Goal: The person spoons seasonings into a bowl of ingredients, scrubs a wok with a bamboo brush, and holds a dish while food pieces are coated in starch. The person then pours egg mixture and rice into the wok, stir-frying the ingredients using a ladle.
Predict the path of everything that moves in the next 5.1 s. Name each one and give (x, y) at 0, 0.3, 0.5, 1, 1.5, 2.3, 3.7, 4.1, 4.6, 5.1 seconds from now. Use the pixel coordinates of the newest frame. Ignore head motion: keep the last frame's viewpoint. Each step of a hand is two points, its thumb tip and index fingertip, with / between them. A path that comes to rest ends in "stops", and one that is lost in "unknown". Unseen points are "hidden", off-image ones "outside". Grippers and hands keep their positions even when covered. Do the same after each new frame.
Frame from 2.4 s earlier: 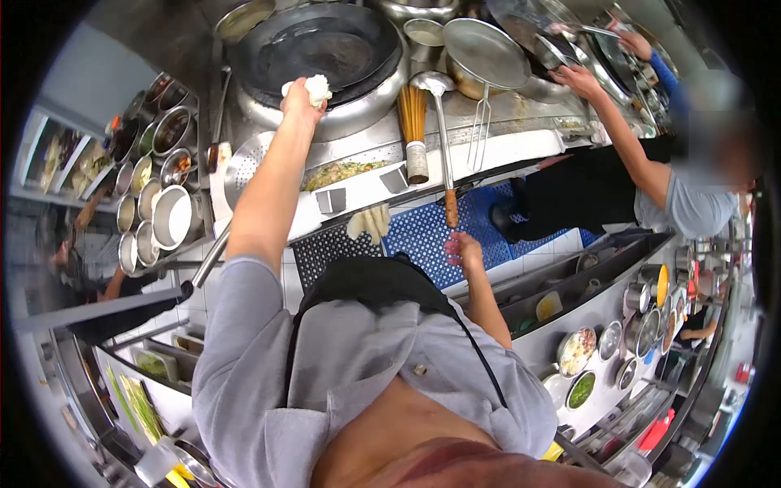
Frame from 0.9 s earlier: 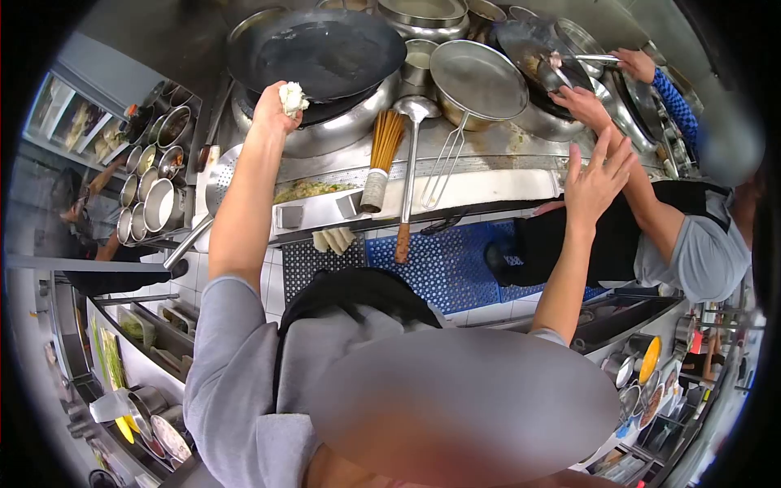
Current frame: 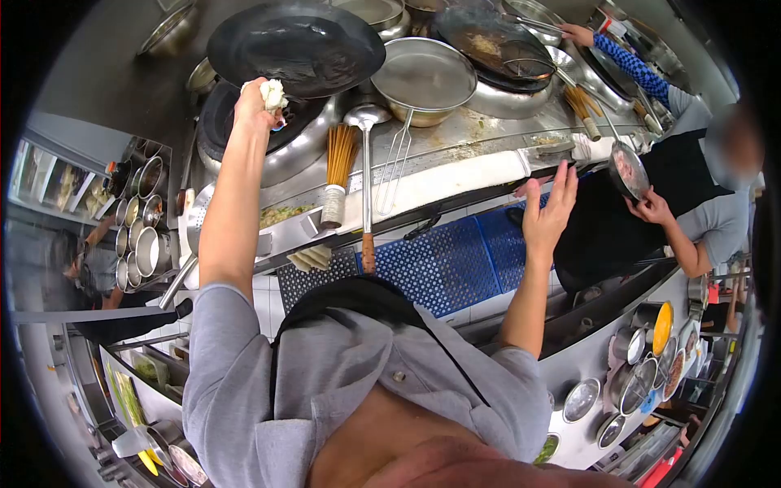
black wok: (295, 49) (308, 40) (312, 37) (320, 35) (323, 41) (253, 99) (261, 95) stops
white folded cloth: (271, 95) (283, 78) (286, 70) (298, 64) (287, 60) (210, 150) (290, 237) (283, 243) stops
steel ladle with wooden handle: (367, 183) (367, 183) (367, 183) (367, 183) (367, 183) (366, 179) (373, 337) (425, 393) (626, 393) (650, 362)
left hand: (267, 79)/(270, 83) (281, 64)/(280, 68) (286, 55)/(282, 60) (294, 51)/(288, 58) (284, 50)/(272, 58) (198, 143)/(193, 145) (286, 252)/(286, 211) (312, 307)/(325, 296) (397, 281)/(417, 266) (406, 261)/(420, 240)
right hand: (532, 181)/(565, 163) (514, 214)/(540, 200) (511, 228)/(533, 217) (513, 243)/(529, 234) (505, 244)/(517, 234) (363, 246)/(381, 225) (322, 380)/(324, 388) (362, 403)/(358, 408) (608, 388)/(605, 391) (639, 362)/(636, 366)

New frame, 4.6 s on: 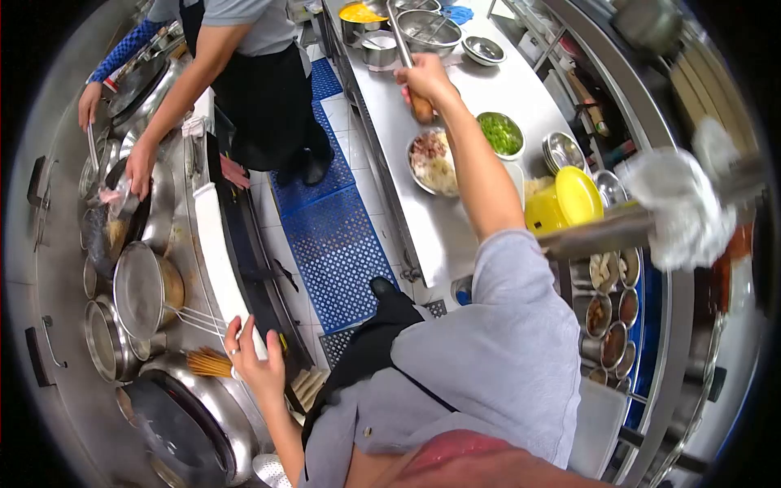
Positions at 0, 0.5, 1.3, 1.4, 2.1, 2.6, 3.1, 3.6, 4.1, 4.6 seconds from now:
steel ladle with wooden handle: (402, 49) (380, 20) outside outside (407, 7) (436, 49) (329, 379) (202, 454) (184, 446) (194, 449)
left hand: (269, 337)/(250, 321) (257, 325)/(238, 313) (257, 314)/(238, 299) (256, 314)/(237, 300) (253, 331)/(233, 318) (247, 366)/(229, 355) (281, 438)/(278, 441) (321, 458)/(323, 453) (299, 340)/(291, 340) (290, 330)/(291, 331)
right hand: (396, 73)/(400, 76) (380, 39)/(385, 41) outside/(411, 3) outside (420, 5)/(420, 9) (449, 42)/(449, 49) (413, 320)/(369, 321) (211, 434)/(214, 447) (202, 436)/(197, 434) (205, 438)/(200, 434)

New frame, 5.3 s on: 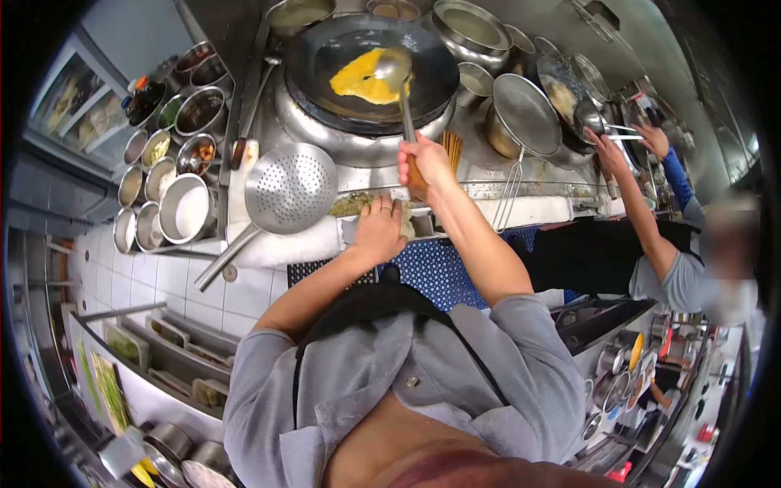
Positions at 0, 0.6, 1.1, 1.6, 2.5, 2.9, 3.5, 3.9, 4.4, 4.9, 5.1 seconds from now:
white folded cloth: (400, 222) (373, 231) (317, 225) (293, 227) (293, 233) (297, 239) (245, 220) (220, 222) (266, 245) (314, 250) (290, 249)
steel ladle with wooden handle: (406, 118) (401, 118) (400, 106) (393, 123) (398, 119) (419, 121) outside outside (401, 13) (405, 89) (403, 123)
left hand: (403, 233)/(397, 204) (376, 233)/(379, 213) (310, 212)/(328, 195) (289, 218)/(308, 202) (293, 226)/(304, 214) (293, 228)/(309, 222) (223, 205)/(243, 197) (197, 205)/(216, 197) (257, 232)/(272, 220) (323, 244)/(329, 231) (294, 238)/(303, 227)
right hand: (408, 131)/(414, 121) (403, 135)/(408, 126) (404, 132)/(407, 121) (404, 154)/(410, 135) (411, 151)/(413, 123) (437, 159)/(431, 143) outside outside (414, 26)/(410, 31) (411, 111)/(414, 101) (422, 146)/(418, 134)

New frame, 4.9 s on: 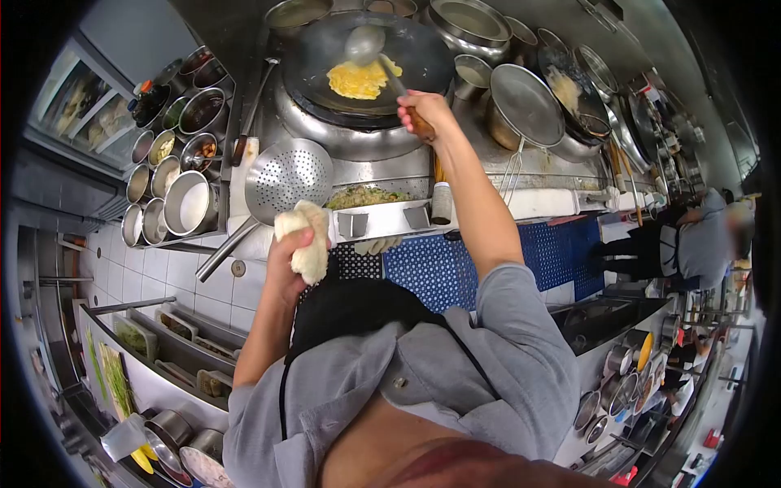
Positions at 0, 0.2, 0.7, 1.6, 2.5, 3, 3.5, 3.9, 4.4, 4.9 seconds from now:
black wok: (366, 65) (366, 65) (366, 65) (367, 66) (364, 66) (367, 70) (368, 81) (366, 68) stops
white folded cloth: (305, 240) (281, 238) (258, 213) (353, 117) (363, 114) (358, 111) (352, 171) (357, 118) (365, 176) (309, 258)
steel ladle with wooden handle: (393, 81) (390, 114) (389, 115) (374, 114) (414, 102) (405, 138) (410, 104) (395, 95) (403, 92) (416, 99)
left hand: (306, 232)/(316, 221) (280, 226)/(291, 217) (261, 198)/(274, 190) (346, 97)/(361, 103) (356, 100)/(363, 102) (349, 99)/(362, 101) (348, 138)/(355, 136) (350, 104)/(359, 106) (370, 163)/(378, 163) (317, 263)/(327, 253)
right hand: (398, 102)/(404, 93) (408, 135)/(406, 124) (402, 142)/(402, 132) (385, 145)/(393, 126) (411, 134)/(423, 114) (440, 182)/(437, 151) (435, 164)/(437, 132) (398, 126)/(409, 109) (412, 108)/(413, 111) (423, 116)/(423, 114)

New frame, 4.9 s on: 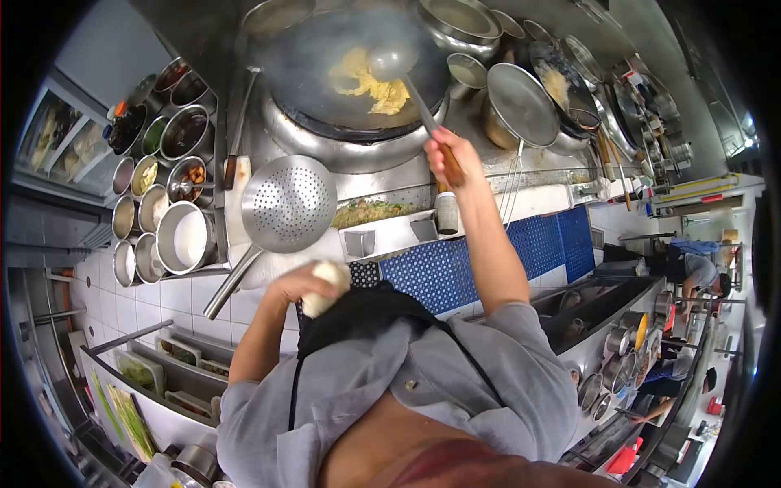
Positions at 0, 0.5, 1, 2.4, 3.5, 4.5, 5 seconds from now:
black wok: (354, 71) (354, 71) (354, 71) (357, 76) (363, 83) (355, 66) (369, 69)
white folded cloth: (326, 287) (413, 269) (424, 262) (369, 130) (361, 150) (365, 129) (354, 138)
steel ladle with wooden handle: (423, 112) (435, 128) (430, 128) (438, 167) (432, 146) (472, 163) (470, 213)
left hand: (335, 292)/(343, 279) (423, 275)/(425, 261) (432, 261)/(426, 262) (355, 111)/(369, 112) (355, 135)/(368, 137) (356, 113)/(364, 114) (349, 124)/(356, 132)
right hand: (433, 132)/(431, 127) (453, 161)/(448, 148) (451, 158)/(442, 146) (483, 218)/(473, 182) (448, 175)/(443, 154) (456, 226)/(473, 200) (460, 269)/(470, 245)

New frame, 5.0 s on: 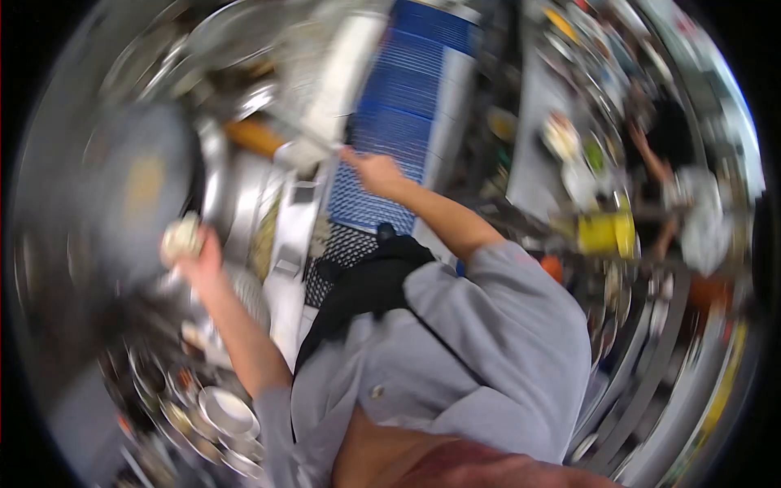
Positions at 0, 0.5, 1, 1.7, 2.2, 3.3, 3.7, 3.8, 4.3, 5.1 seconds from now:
white folded cloth: (182, 239) (355, 185) (326, 201) (254, 353) (235, 343) (349, 217) (294, 279) (279, 303) (222, 304) (243, 325)
steel ladle with wooden handle: (311, 137) (329, 141) (329, 141) (329, 141) (329, 141) (329, 141) (301, 128) (286, 124) (103, 163) (94, 172)
steel bowl for rice and diced ingredients: (560, 135) (560, 135) (527, 112) (100, 169) (95, 162) hidden hidden hidden hidden hidden
left hand: (168, 239)/(176, 238) (343, 161)/(368, 164) (311, 187)/(328, 182) (242, 356)/(246, 333) (232, 340)/(222, 321) (349, 213)/(342, 197) (291, 278)/(284, 254) (273, 300)/(266, 275) (215, 305)/(208, 283) (231, 327)/(229, 306)
right hand: (363, 174)/(344, 152) (551, 151)/(545, 153) (535, 139)/(535, 135) (117, 145)/(117, 145) (120, 140)/(121, 136) (466, 118)/(457, 121) (343, 175)/(350, 173) (338, 177)/(339, 175) (64, 148)/(72, 137) (41, 165)/(52, 156)

